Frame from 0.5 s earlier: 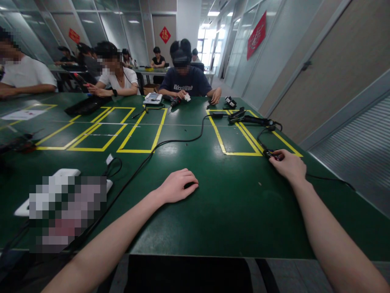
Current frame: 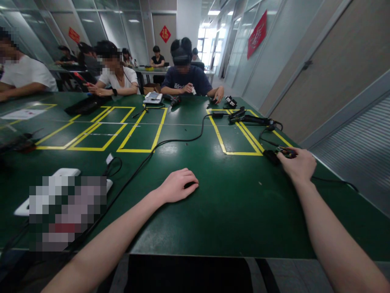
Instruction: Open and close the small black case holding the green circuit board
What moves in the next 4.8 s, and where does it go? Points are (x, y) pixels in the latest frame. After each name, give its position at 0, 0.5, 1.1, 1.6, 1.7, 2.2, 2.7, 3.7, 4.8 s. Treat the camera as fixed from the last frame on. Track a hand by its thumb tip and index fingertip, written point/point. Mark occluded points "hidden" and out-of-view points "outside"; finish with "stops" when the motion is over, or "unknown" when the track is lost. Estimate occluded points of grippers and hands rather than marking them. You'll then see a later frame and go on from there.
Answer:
green circuit board with black cord: (288, 152) (266, 155) (198, 190) (196, 188) (196, 188) (194, 187) (194, 184) (197, 183) (196, 178)
black plastic case lid: (271, 156) (255, 156) (230, 162) (197, 170) stops
black plastic case base: hidden hidden (196, 206) (196, 205) (196, 205) (195, 201) (194, 195) stops
left hand: (198, 185)/(198, 187) (198, 185)/(198, 187) (199, 201)/(202, 179) (198, 200)/(200, 175) (196, 196)/(199, 175) (187, 187)/(190, 184) (187, 182)/(186, 180) (188, 181)/(185, 179) (185, 173)/(180, 179)
right hand: (279, 154)/(284, 150) (259, 158)/(262, 154) (198, 196)/(191, 185) (198, 193)/(190, 181) (198, 195)/(192, 179) (200, 191)/(194, 181) (201, 188)/(191, 181) (207, 185)/(203, 182) (207, 175)/(208, 180)

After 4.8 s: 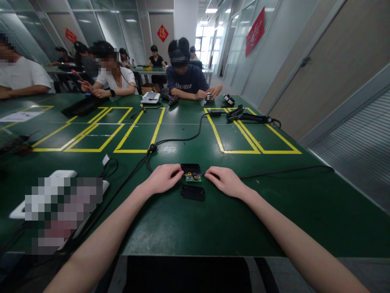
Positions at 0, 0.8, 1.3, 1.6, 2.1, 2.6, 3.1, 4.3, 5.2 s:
green circuit board with black cord: (193, 177) (192, 192) (191, 188) stops
left hand: (182, 173)/(178, 179) (185, 178)/(171, 186) (184, 176)/(173, 187) (184, 177)/(175, 188) (186, 178)/(178, 187) (187, 178)/(178, 187) (187, 179)/(180, 185) (190, 176)/(187, 179) (187, 180)/(189, 172)
right hand: (205, 174)/(206, 179) (204, 185)/(207, 193) (203, 183)/(201, 188) (203, 184)/(203, 189) (203, 183)/(206, 190) (204, 183)/(206, 189) (204, 185)/(207, 191) (204, 178)/(196, 178) (202, 178)/(197, 171)

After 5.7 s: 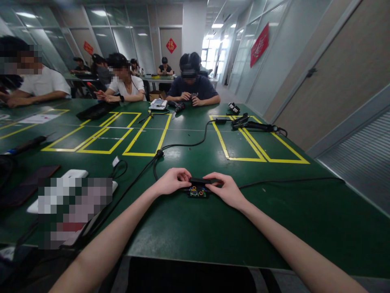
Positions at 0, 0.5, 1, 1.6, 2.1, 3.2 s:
black plastic case lid: (198, 181) (198, 184) (197, 189) (199, 193) (200, 189) (203, 185)
left hand: (191, 186)/(190, 182) (189, 189)/(188, 181) (188, 186)/(190, 182) (194, 191)/(194, 188) (191, 195)/(196, 187) (201, 192)/(204, 178)
right hand: (206, 185)/(201, 181) (205, 187)/(202, 182) (205, 192)/(202, 187) (205, 203)/(202, 194) (201, 196)/(198, 187) (203, 191)/(201, 184)

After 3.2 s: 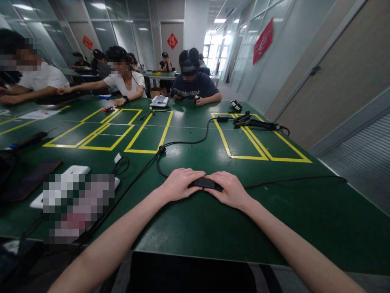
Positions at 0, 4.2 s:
left hand: (203, 189)/(206, 175) (204, 191)/(205, 192)

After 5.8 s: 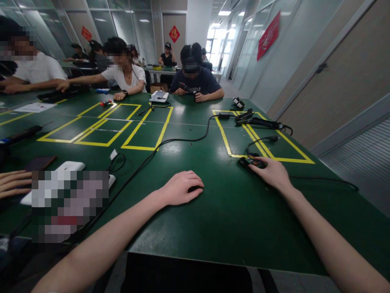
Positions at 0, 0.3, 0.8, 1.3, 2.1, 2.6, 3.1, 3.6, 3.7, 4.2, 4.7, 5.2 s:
green circuit board with black cord: hidden (205, 197) (203, 191) (202, 190) (201, 181) (201, 180) (202, 174) (204, 187) (204, 188) (203, 188) (200, 183) (201, 183)
black plastic case lid: hidden (194, 187) (198, 181) (202, 177) (202, 169) stops
black plastic case base: hidden (199, 211) (200, 210) (199, 209) (200, 192) (203, 193) (203, 193) (203, 193) (203, 193) (203, 193) (200, 187) (201, 187)
left hand: (202, 190)/(204, 190) (207, 197)/(204, 185) (202, 205)/(207, 179) (204, 200)/(199, 185) (194, 180)/(195, 177) (187, 183)/(192, 177) (189, 175)/(190, 176) (190, 186)/(190, 186) (190, 187)/(190, 187) (189, 187)/(189, 187) (188, 183)/(186, 184) (190, 178)/(187, 181)

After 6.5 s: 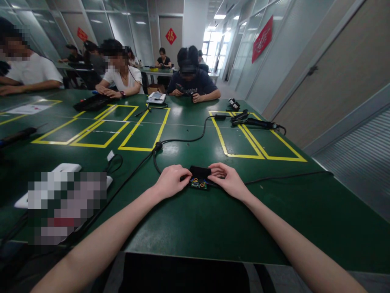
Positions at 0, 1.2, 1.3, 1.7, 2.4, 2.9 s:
black plastic case lid: (200, 173) (199, 179) (200, 182) stops
left hand: (189, 177)/(190, 178) (182, 170)/(190, 174) (183, 170)/(191, 174) (193, 178)/(192, 179) (193, 192)/(193, 180) (191, 186)/(197, 178)
right hand: (207, 177)/(207, 170) (213, 175)/(206, 171) (212, 175)/(206, 172) (207, 184)/(204, 180) (207, 193)/(204, 182) (204, 192)/(201, 179)

